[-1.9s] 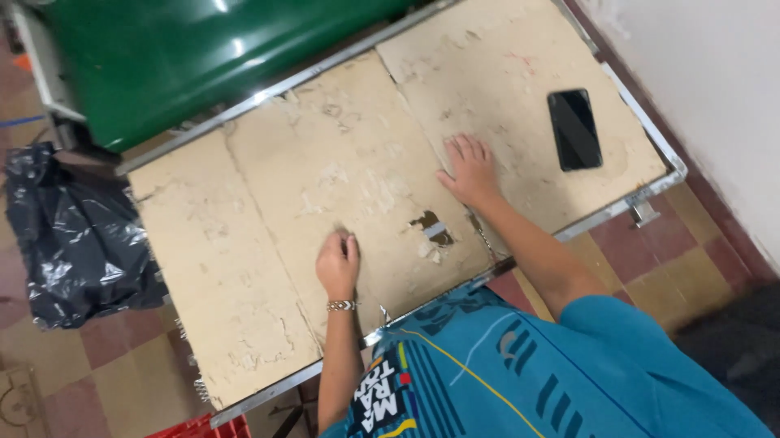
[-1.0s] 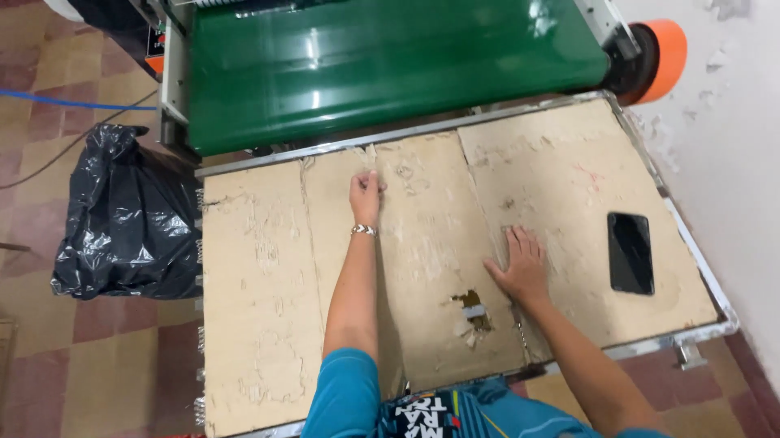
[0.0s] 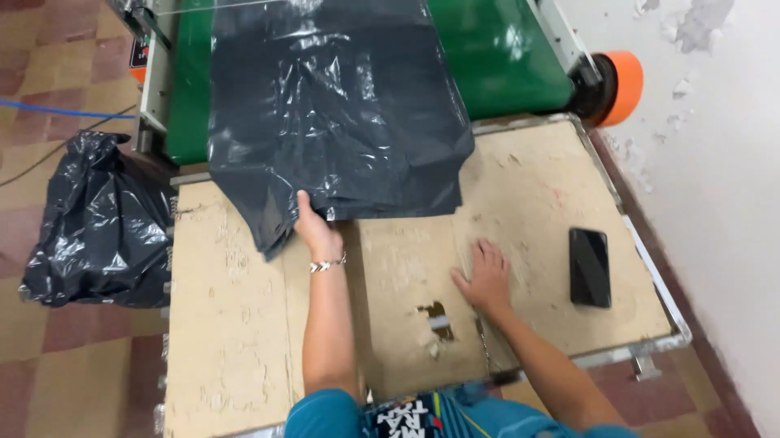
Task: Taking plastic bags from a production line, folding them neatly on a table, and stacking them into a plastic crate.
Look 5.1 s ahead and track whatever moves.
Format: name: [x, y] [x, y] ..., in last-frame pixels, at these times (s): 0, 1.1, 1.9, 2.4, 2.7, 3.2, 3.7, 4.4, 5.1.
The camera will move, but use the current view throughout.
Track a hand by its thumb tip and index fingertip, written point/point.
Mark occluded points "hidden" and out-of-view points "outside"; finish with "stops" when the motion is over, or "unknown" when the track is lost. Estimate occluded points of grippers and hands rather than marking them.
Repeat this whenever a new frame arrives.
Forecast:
black plastic bag: [335, 109] outside [324, 298] [322, 300] [315, 316] [334, 318] [353, 284] [368, 219] [365, 171]
left hand: [303, 183]/[309, 193] [58, 335]/[78, 327] [222, 339]/[215, 348] [228, 355]/[223, 361] [213, 349]/[216, 366] [228, 371]/[228, 384] [226, 385]/[222, 393] [329, 286]/[313, 258] [344, 217]/[331, 195]
right hand: [452, 270]/[473, 244] [585, 410]/[576, 407] [502, 276]/[508, 271] [514, 289]/[523, 292] [531, 276]/[547, 294] [533, 314]/[537, 316] [536, 320]/[545, 308] [423, 279]/[433, 245] [451, 150]/[471, 144]

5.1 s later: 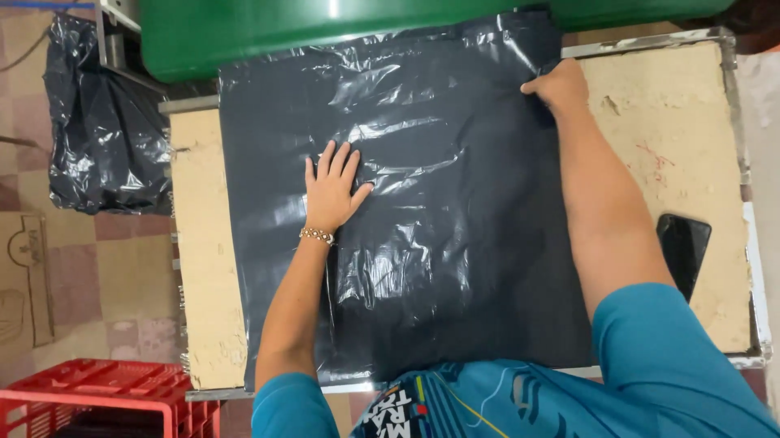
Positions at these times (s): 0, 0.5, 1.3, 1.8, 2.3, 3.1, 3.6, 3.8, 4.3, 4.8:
black plastic bag: [402, 207] [404, 203] [407, 249] [424, 262] [410, 244] [415, 287] [414, 290] [416, 282] stops
left hand: [372, 183]/[357, 152] [374, 175]/[360, 146] [257, 189]/[258, 169] [256, 183]/[259, 162] [195, 214]/[194, 218] [280, 348]/[278, 359] [394, 343]/[381, 313] [402, 337]/[390, 303] [398, 275]/[379, 242] [310, 304]/[264, 275]
right hand: [523, 87]/[555, 80] [528, 81]/[558, 67] [555, 167]/[547, 167] [553, 135]/[543, 121] unknown

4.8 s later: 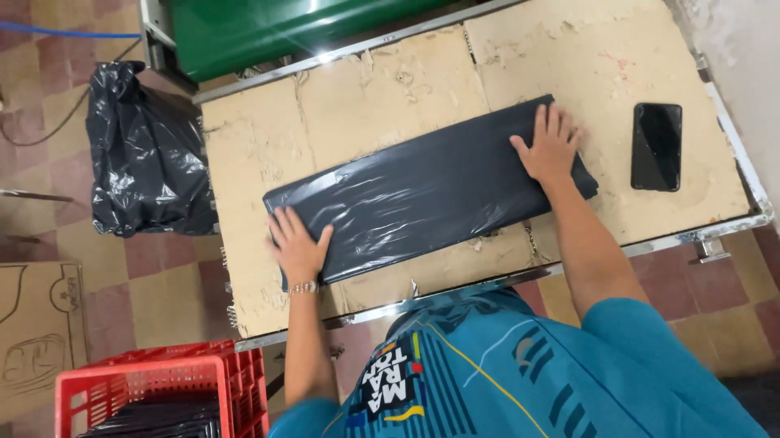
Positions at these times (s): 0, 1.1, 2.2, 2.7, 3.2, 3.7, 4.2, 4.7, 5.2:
black plastic bag: [427, 191] [484, 189] [498, 196] [430, 204] [304, 389] outside outside outside outside
left hand: [337, 228]/[294, 209] [408, 184]/[414, 189] [489, 158]/[480, 146] [434, 357]/[399, 346] outside outside outside outside outside
right hand: [507, 140]/[536, 107] [512, 239]/[483, 241] [556, 237]/[556, 227] [469, 232]/[465, 217] [339, 427]/[319, 404] outside outside outside outside

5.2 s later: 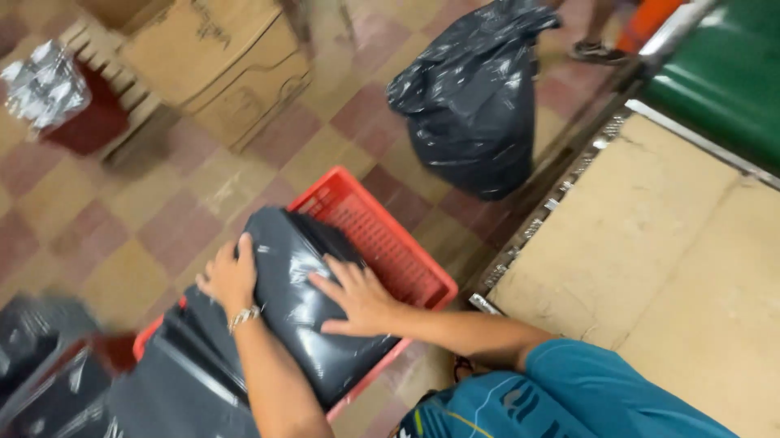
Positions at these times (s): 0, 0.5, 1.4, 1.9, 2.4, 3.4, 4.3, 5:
black plastic bag: [311, 298] [310, 286] [281, 274] stops
left hand: [246, 236]/[237, 243] [248, 228]/[245, 236] [380, 290]/[366, 276] outside outside [761, 284]/[752, 276] outside [771, 365]/[773, 326]
right hand: [324, 327]/[310, 275] [328, 319]/[317, 268] outside outside outside outside outside outside

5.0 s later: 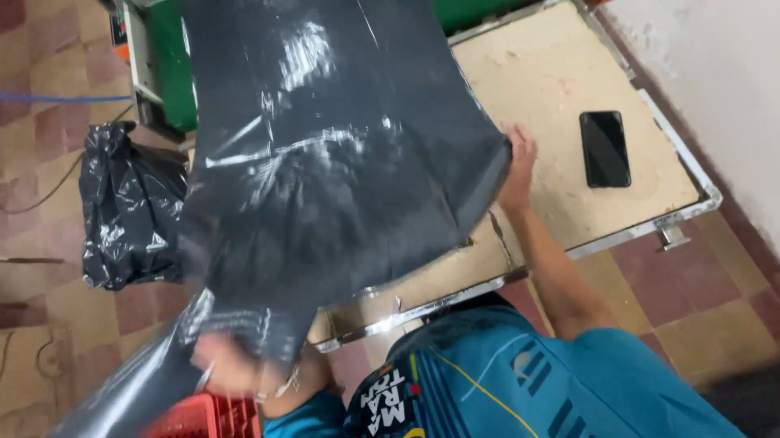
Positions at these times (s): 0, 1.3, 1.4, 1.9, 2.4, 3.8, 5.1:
black plastic bag: [335, 164] [347, 158] [355, 168] [369, 196] [357, 175] [378, 185] [361, 161]
left hand: [207, 318]/[196, 290] [245, 279]/[241, 286] [251, 287]/[248, 294] [379, 291]/[358, 269] [357, 217]/[340, 188] [284, 174]/[269, 182] [192, 157]/[195, 158]
right hand: [502, 149]/[512, 136] [499, 169]/[513, 170] [509, 172]/[523, 175] [422, 286]/[411, 251] [383, 229]/[374, 193] [474, 67]/[463, 69] [468, 55]/[469, 55]

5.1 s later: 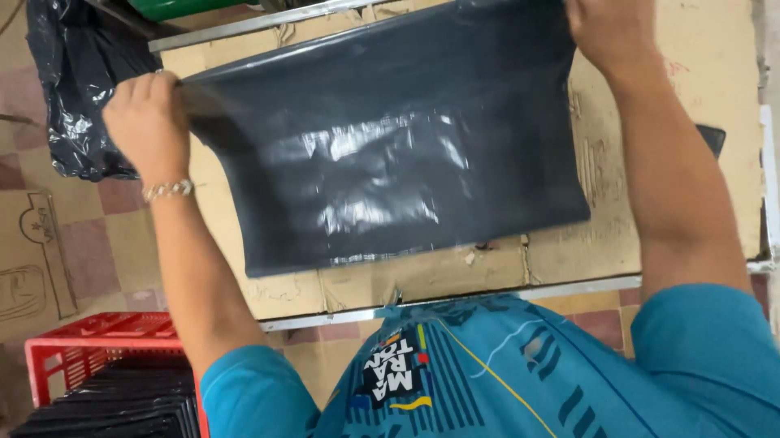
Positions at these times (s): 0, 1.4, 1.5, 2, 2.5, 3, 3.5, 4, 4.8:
black plastic bag: [396, 140] [406, 194] [407, 192] [413, 188] [416, 198] [466, 222] [493, 187] [496, 193] [503, 214]
left hand: [170, 92]/[175, 94] [327, 235]/[283, 220] [356, 204]/[324, 180] [302, 206]/[256, 180] [329, 284]/[330, 280] [401, 176]/[402, 189] [410, 188]/[398, 199] [421, 196]/[401, 209] [493, 190]/[481, 172]
right hand: [582, 11]/[583, 10] [486, 195]/[523, 155] [442, 189]/[467, 144] [503, 148]/[541, 109] [365, 278]/[356, 240] [458, 269]/[451, 269] [480, 271]/[477, 256] [545, 210]/[546, 203] [542, 221]/[551, 207]

